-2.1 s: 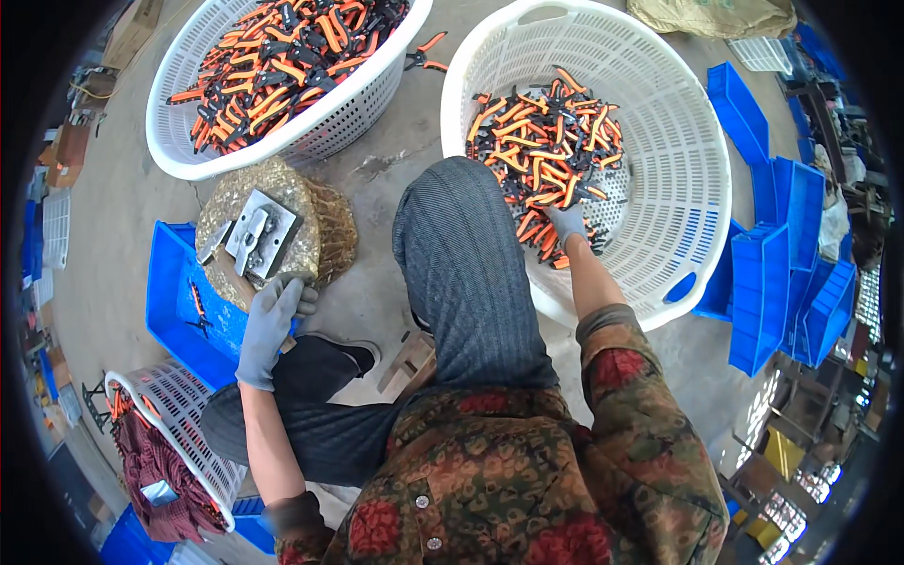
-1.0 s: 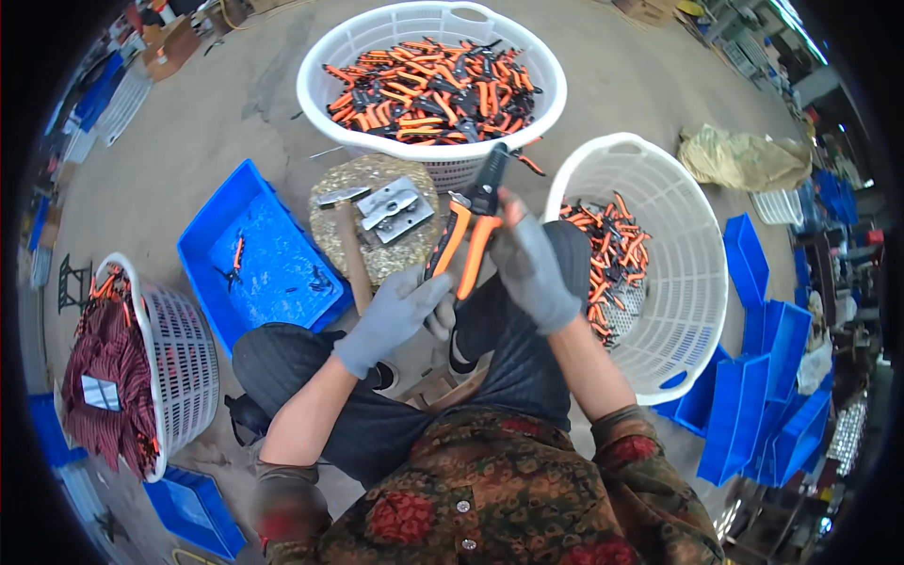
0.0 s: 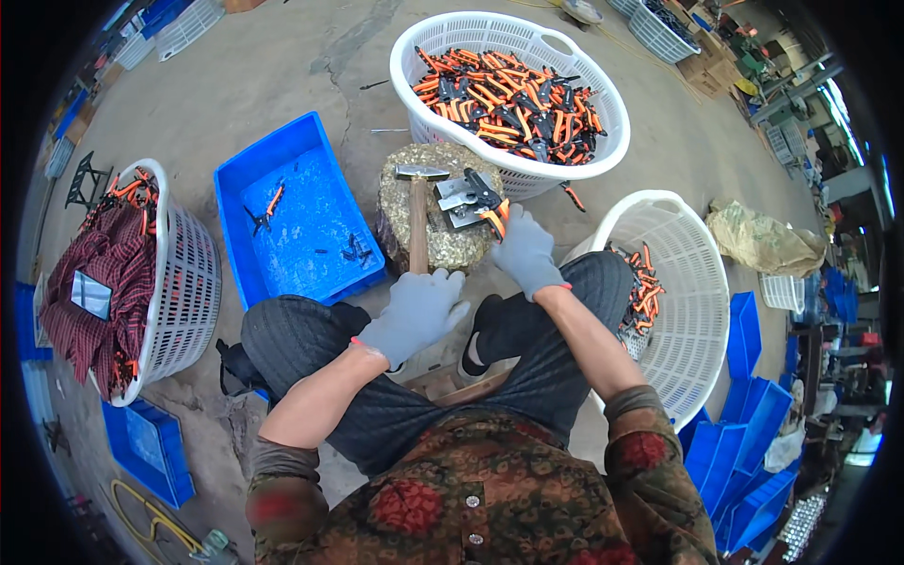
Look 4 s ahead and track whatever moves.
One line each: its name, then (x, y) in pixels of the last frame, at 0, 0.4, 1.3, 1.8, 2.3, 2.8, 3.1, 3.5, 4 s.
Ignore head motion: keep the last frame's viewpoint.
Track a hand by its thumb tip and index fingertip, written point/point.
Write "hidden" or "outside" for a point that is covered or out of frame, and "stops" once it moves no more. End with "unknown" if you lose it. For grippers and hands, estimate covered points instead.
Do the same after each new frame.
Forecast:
orange and black wire stripper: (489, 203) (493, 199) (511, 207) (506, 216) (504, 197) (520, 221) (507, 231) (466, 268) (459, 275)
left hand: (461, 304)/(453, 284) (458, 302)/(443, 289) (473, 285)/(454, 278) (462, 287)/(444, 276) (469, 262)/(472, 266) (487, 288)/(486, 293) (476, 261)/(476, 215) (473, 288)/(505, 247) (473, 293)/(500, 238)
right hand: (496, 239)/(513, 217) (501, 231)/(519, 209) (515, 237)/(529, 217) (491, 234)/(520, 213) (510, 230)/(522, 215) (523, 243)/(486, 236) (543, 242)/(481, 245) (510, 281)/(446, 298) (500, 285)/(442, 305)

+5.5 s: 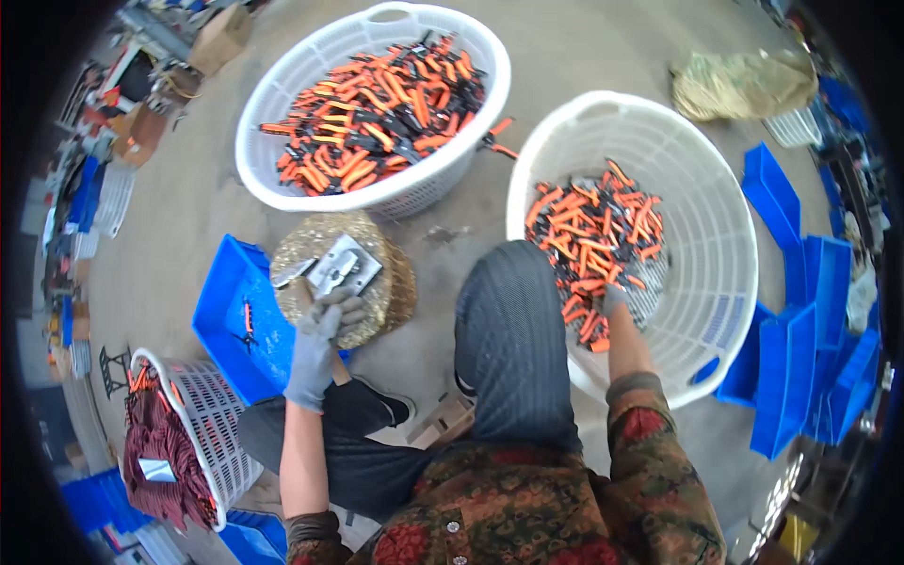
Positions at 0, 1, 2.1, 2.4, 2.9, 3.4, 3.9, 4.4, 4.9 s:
metal anvil block: (345, 270) (345, 270) (345, 270) (345, 270) (345, 270) (345, 270) (345, 270) (326, 270) (316, 274)
orange and black wire stripper: hidden (258, 326) (248, 425) (255, 420) (287, 300) (321, 303) (193, 180) hidden hidden
left hand: (336, 307)/(347, 293) (283, 353)/(319, 356) (292, 387)/(312, 359) (289, 383)/(313, 366) (291, 337)/(298, 317) (262, 334)/(280, 315) (231, 338)/(249, 316) (236, 331)/(249, 313) (271, 325)/(277, 307)
right hand: (601, 277)/(597, 283) (370, 334)/(373, 313) (321, 389)/(323, 409) (319, 395)/(332, 411) (331, 257)/(345, 249) (360, 277)/(376, 291) (356, 225)/(371, 198) (341, 262)/(347, 232) (486, 287)/(485, 246)

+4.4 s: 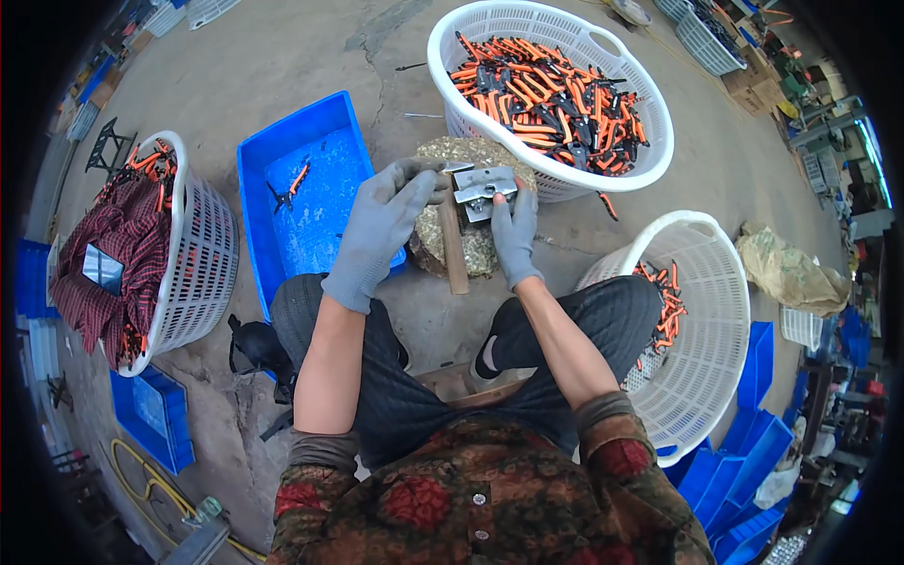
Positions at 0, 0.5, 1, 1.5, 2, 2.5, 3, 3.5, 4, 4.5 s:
orange and black wire stripper: hidden hidden hidden hidden (656, 361) (567, 235) (541, 236) (536, 235) (518, 257) (499, 270)
left hand: (431, 176)/(438, 171) (451, 199)/(451, 188) (434, 187)/(433, 179) (430, 179)/(434, 172) (467, 189)/(474, 183) (539, 286)/(539, 313) (515, 303)/(502, 330) (503, 302)/(494, 314) (490, 265)/(501, 254) (478, 261)/(484, 262)
right hand: (497, 196)/(516, 178) (635, 296)/(645, 270) (613, 376)/(612, 373) (604, 390)/(604, 388) (668, 369)/(670, 369) (594, 304)/(585, 290) (570, 272)/(498, 258) (536, 282)/(516, 244) (550, 275)/(493, 273) (507, 293)/(481, 306)

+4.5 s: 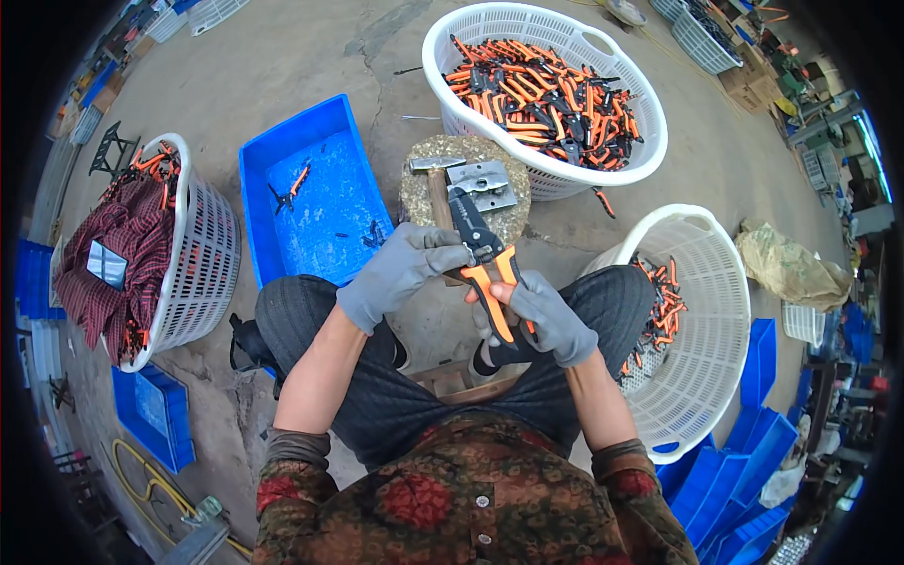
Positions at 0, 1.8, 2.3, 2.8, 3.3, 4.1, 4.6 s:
orange and black wire stripper: hidden hidden (613, 367) (672, 312) (554, 277) (567, 259) (527, 260)
left hand: (466, 253)/(473, 255) (470, 220)/(472, 224) (449, 206)/(451, 212) (515, 242)/(512, 241) (505, 319)/(499, 345) (510, 345)/(503, 330) (503, 242)/(504, 239)
right hand: (494, 283)/(470, 297) (630, 375)/(629, 376) (620, 366)/(613, 372) (691, 364)/(668, 383) (574, 303)/(540, 297) (542, 287)/(521, 251) (518, 302)/(494, 282)

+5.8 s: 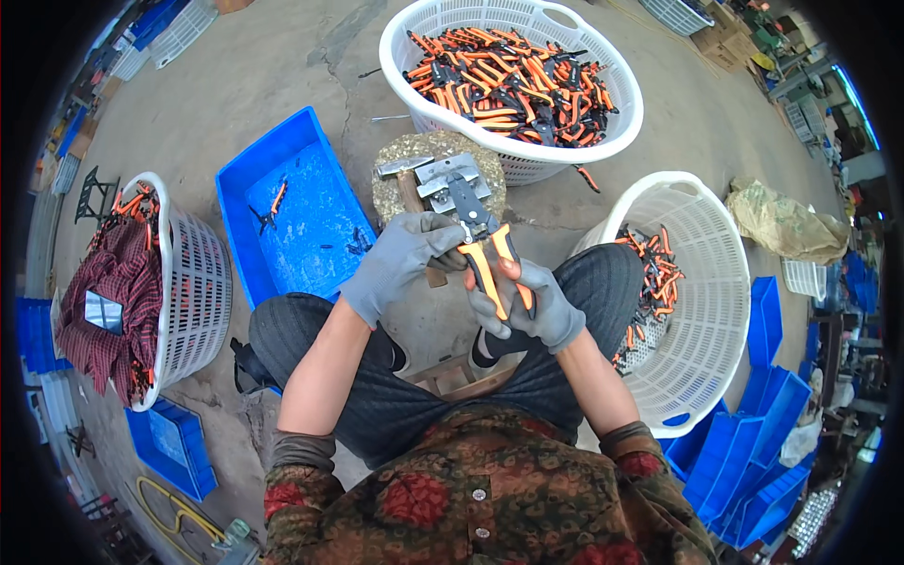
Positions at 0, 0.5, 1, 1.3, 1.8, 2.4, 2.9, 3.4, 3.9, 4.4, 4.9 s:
orange and black wire stripper: (483, 242) (534, 141) (480, 190) (500, 204) hidden hidden hidden hidden hidden hidden hidden
orange and black wire stripper: hidden hidden hidden hidden hidden hidden (597, 318) (645, 329) (642, 254) (508, 258) (530, 226)
left hand: (461, 228)/(464, 237) (408, 179)/(425, 185) (411, 178)/(425, 186) (409, 180)/(423, 187) (409, 181)/(420, 185) (425, 194)/(431, 200) (401, 209)/(407, 216) (433, 209)/(439, 217) (609, 258)/(597, 217) (489, 236)/(493, 248) (477, 254)/(480, 274)
right hand: (510, 252)/(470, 280) (524, 173)/(509, 179) (483, 195)/(491, 202) (521, 204)/(483, 233) (513, 122)/(473, 114) (655, 323)/(646, 318) (607, 313)/(596, 315) (644, 340)/(638, 338) (609, 308)/(609, 302) (572, 278)/(557, 286) (556, 248)/(523, 259)

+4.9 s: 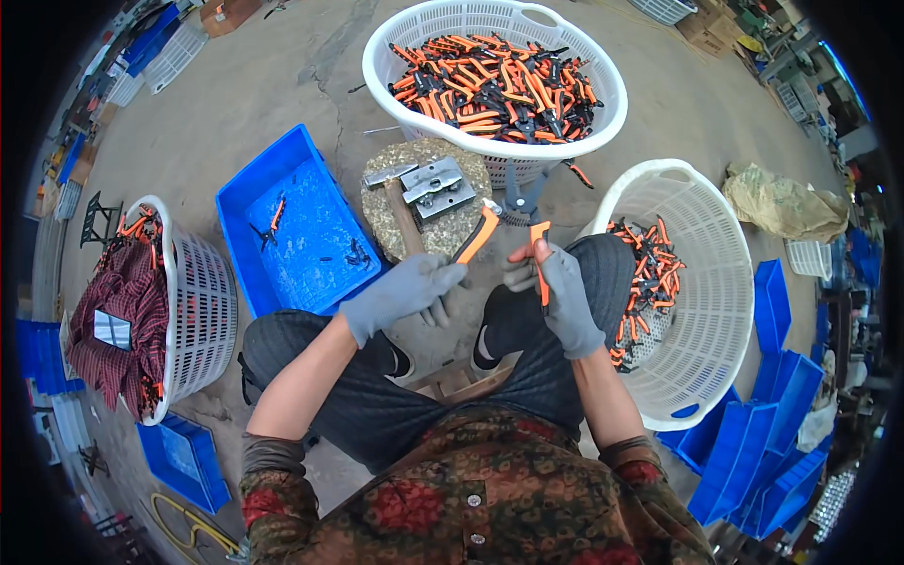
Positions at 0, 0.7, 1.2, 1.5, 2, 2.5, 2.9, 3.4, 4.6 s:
orange and black wire stripper: (513, 223) (488, 230) (422, 274) (449, 231) (472, 173) (469, 205) hidden hidden hidden
left hand: (461, 254)/(468, 274) (434, 267)/(437, 198) (417, 296)/(456, 232) (424, 232)/(433, 194) (362, 183)/(371, 172) (353, 182)/(366, 172) (360, 185)/(372, 178) (397, 198)/(407, 193) (427, 194)/(437, 190)
right hand: (539, 242)/(508, 256) (528, 239)/(462, 244) (462, 298)/(413, 323) (468, 244)/(437, 268) (467, 198)/(475, 204) (481, 210)/(455, 226) (611, 105)/(573, 98) (628, 340)/(623, 345) (665, 318)/(660, 316)

